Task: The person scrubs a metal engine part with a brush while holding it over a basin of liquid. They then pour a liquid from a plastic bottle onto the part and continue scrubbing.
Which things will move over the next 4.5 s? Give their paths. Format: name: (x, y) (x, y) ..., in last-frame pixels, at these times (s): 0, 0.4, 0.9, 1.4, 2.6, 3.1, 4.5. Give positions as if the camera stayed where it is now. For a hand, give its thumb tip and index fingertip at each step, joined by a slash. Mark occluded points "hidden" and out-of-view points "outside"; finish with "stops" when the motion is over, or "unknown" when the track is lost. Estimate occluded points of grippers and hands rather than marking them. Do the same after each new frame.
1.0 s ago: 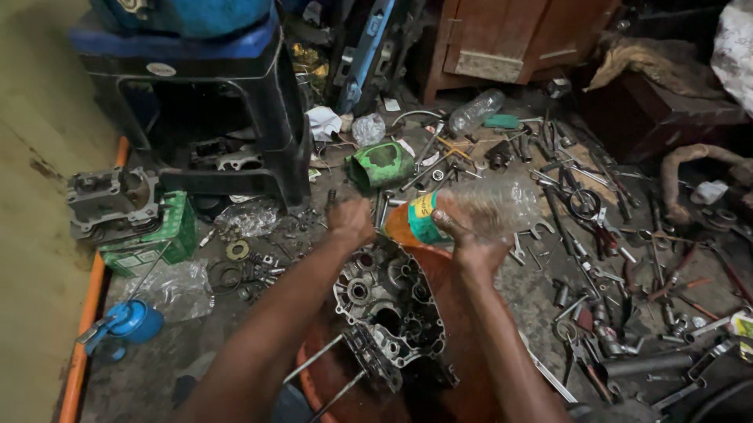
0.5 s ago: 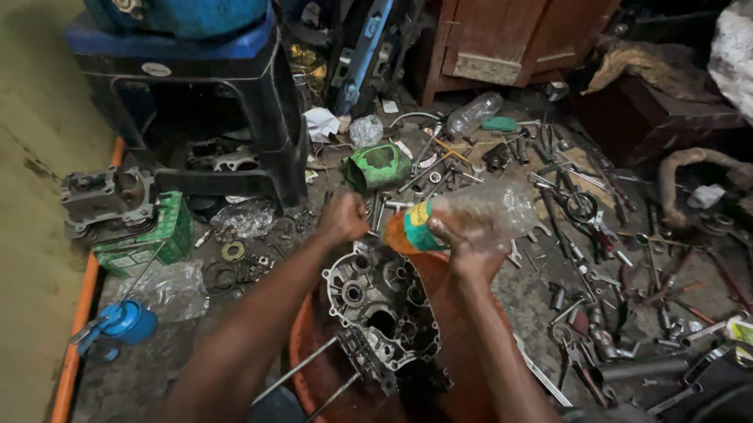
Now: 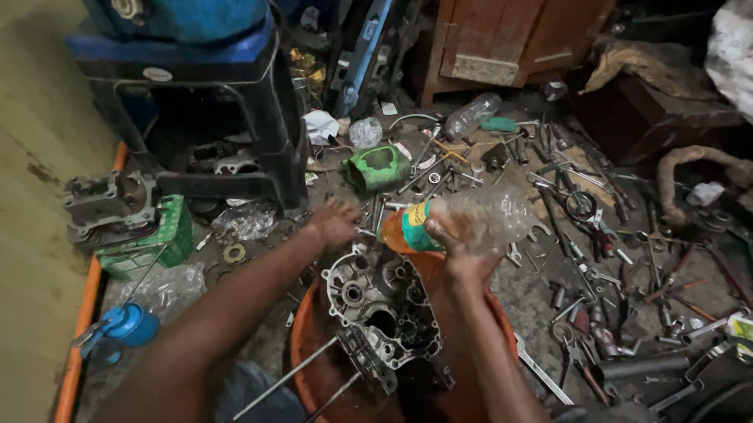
clear plastic bottle with orange liquid: (454, 223) (456, 225) (457, 224) (454, 225) (441, 237) (438, 239) (445, 254)
left hand: (346, 246)/(360, 240) (346, 247)/(356, 237) (339, 259)/(353, 254) (341, 253)/(359, 241) (328, 282)/(332, 275) (329, 311)/(329, 308) (370, 380)/(374, 321)
right hand: (434, 229)/(471, 212) (435, 227)/(471, 209) (435, 227)/(472, 208) (439, 228)/(465, 216) (427, 238)/(441, 233) (429, 247)/(448, 229) (423, 271)/(442, 243)

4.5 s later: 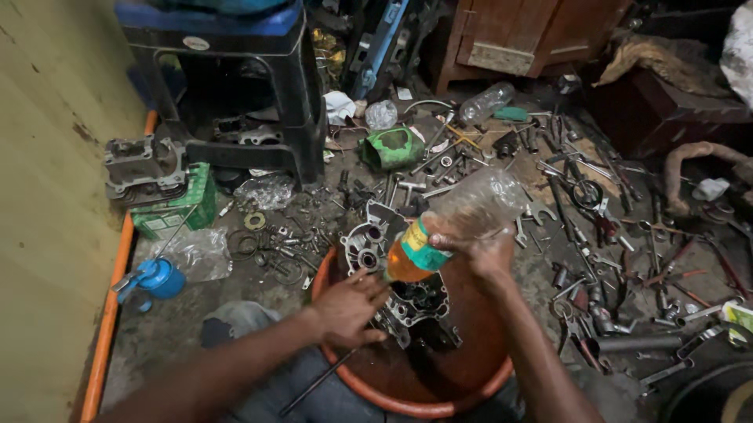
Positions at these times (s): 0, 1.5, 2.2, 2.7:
clear plastic bottle with orange liquid: (455, 223) (479, 243) (493, 252) (517, 260)
small dark scrubbing brush: hidden (380, 302) (388, 284) hidden
left hand: (380, 339)/(383, 287) (404, 344)/(407, 315) (427, 323)/(422, 303) (443, 314)/(423, 291)
right hand: (434, 238)/(453, 213) (463, 265)/(476, 235) (481, 269)/(494, 246) (498, 271)/(509, 252)

